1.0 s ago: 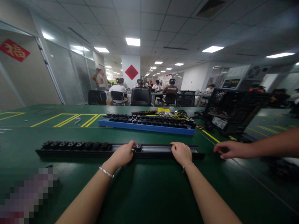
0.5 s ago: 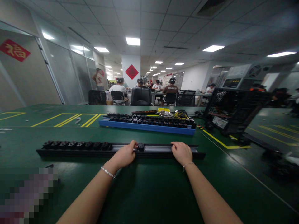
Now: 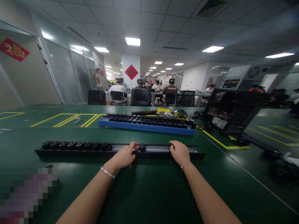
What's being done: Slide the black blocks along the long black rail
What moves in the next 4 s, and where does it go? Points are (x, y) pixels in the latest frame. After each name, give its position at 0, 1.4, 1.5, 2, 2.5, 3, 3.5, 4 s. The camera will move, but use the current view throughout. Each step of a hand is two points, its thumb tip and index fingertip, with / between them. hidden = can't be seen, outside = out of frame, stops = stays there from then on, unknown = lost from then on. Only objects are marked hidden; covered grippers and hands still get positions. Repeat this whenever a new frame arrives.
small black slider block: (143, 147) (147, 147) (147, 148) (148, 147) (152, 147) (155, 147) (156, 147) (158, 148)
left hand: (133, 155)/(138, 146) (136, 161)/(143, 147) (136, 162)/(143, 146) (138, 165)/(143, 147) unknown
right hand: (172, 145)/(168, 143) (145, 148)/(146, 144) (145, 148)/(146, 145) (146, 148)/(147, 144) (150, 148)/(151, 145) (153, 148)/(153, 145) (154, 149)/(154, 147) (156, 149)/(156, 148)

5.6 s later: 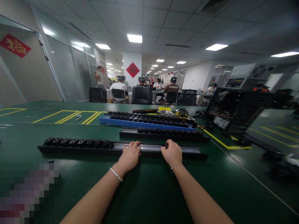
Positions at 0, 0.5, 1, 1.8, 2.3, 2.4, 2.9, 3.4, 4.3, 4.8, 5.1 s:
small black slider block: (167, 146) (169, 144) (172, 144) (177, 143) (178, 143) (180, 143) (184, 143) (186, 144) (192, 144) stops
right hand: (166, 147)/(166, 146) (168, 146)/(168, 145) (170, 145)/(170, 145) (173, 143)/(175, 143) (177, 144)/(179, 140) (178, 144)/(180, 140) (182, 145)/(184, 140) (184, 144)/(186, 141) (188, 144)/(193, 142) stops

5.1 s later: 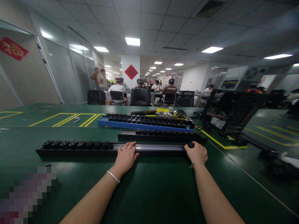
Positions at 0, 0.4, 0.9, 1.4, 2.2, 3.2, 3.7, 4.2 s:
small black slider block: (191, 145) (193, 145) (194, 145) (197, 145) (200, 146) (205, 147) stops
right hand: (187, 145)/(192, 143) (189, 145)/(193, 143) (190, 145)/(193, 143) (192, 145)/(196, 143) (196, 145)/(200, 144) (199, 145)/(203, 145) stops

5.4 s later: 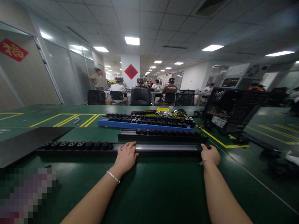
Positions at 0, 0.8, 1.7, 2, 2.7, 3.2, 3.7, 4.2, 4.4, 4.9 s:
small black slider block: (208, 147) hidden (229, 154) (229, 158) stops
small black slider block: (107, 146) (107, 146) (107, 146) (107, 146) hidden hidden hidden (109, 144) (113, 144) (116, 144)
left hand: (136, 153)/(137, 150) (139, 153)/(136, 152) (137, 152)/(136, 151) (137, 150)/(136, 149) (117, 145)/(113, 141) (117, 145)/(116, 141) (116, 145)/(114, 139) (115, 145)/(113, 140) (116, 145)/(114, 140) (118, 145)/(115, 140)
right hand: (203, 144)/(208, 146) (214, 154)/(219, 152) (225, 153)/(230, 150) (199, 142)/(197, 138) (185, 146)/(183, 141) stops

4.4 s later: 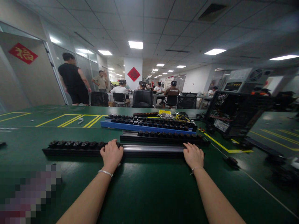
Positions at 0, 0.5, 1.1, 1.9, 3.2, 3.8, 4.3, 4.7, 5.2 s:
small black slider block: (116, 145) (119, 145) (121, 145) (124, 146) (130, 146) (132, 146) (135, 146) (136, 146) (140, 147)
left hand: (119, 146)/(116, 141) (120, 146)/(118, 141) (124, 146)/(119, 139) (126, 146)/(121, 140) (129, 148)/(128, 142) (129, 149)/(130, 143) (132, 150)/(132, 146) (131, 151)/(133, 148) (135, 152)/(138, 148)

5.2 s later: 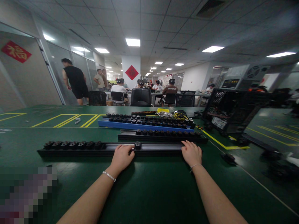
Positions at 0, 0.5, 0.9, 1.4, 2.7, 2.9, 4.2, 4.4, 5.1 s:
small black slider block: (138, 146) (141, 146) (142, 146) (144, 146) (146, 146) (147, 146) (153, 146) (154, 146) (158, 146)
left hand: (132, 151)/(135, 147) (136, 153)/(138, 147) (136, 154)/(139, 147) stops
right hand: (185, 147)/(182, 142) (185, 147)/(182, 142) (184, 146)/(180, 141) (156, 156)/(149, 148) (157, 157)/(149, 149) (158, 157)/(150, 149) (165, 155)/(156, 149) (167, 154)/(158, 149) (170, 153)/(161, 149)

